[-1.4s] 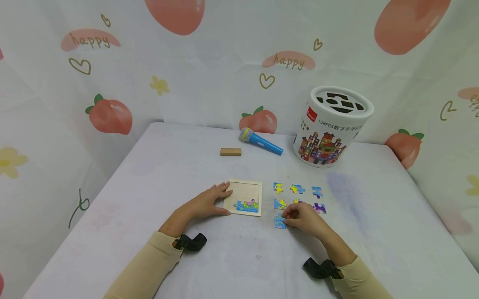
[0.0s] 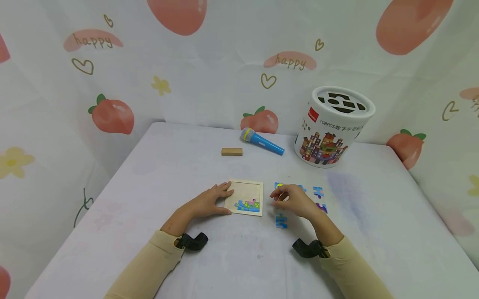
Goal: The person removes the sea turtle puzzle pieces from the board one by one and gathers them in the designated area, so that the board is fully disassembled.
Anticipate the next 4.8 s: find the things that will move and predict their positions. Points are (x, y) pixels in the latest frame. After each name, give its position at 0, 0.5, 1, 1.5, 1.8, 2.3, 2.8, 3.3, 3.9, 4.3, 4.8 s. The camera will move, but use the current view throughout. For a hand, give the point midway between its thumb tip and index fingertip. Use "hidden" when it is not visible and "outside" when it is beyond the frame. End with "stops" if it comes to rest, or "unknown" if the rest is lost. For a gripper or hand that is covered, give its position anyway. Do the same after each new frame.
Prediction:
blue and green puzzle piece: (243, 205) (243, 205) (243, 205) (242, 205) (242, 205) (242, 205) (247, 207) (257, 210) (277, 212) (284, 218) (296, 222)
right hand: (270, 202) (247, 202) (243, 207) (243, 208) (244, 206) (244, 204) (249, 204) (260, 207) (278, 211) (288, 216) (300, 221)

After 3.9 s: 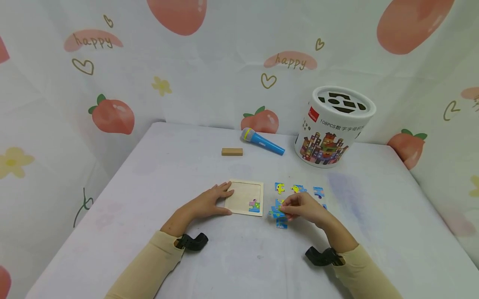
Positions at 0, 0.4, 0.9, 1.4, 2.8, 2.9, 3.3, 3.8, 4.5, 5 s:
blue and green puzzle piece: (277, 213) (285, 218) (297, 222) (301, 224) stops
right hand: (279, 212) (289, 217) (300, 222) (304, 225) (305, 227) (305, 227) (305, 227) (307, 226) (295, 211) (279, 205)

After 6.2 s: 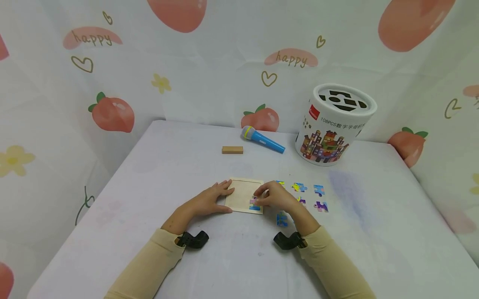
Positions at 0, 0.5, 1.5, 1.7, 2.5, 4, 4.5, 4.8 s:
pink and blue corner puzzle piece: (254, 204) (255, 205) (255, 205) (257, 206) (281, 213) (316, 221) (325, 224) (325, 224)
right hand: (252, 201) (251, 204) (254, 202) (258, 203) (281, 210) (317, 219) (325, 221) (326, 222)

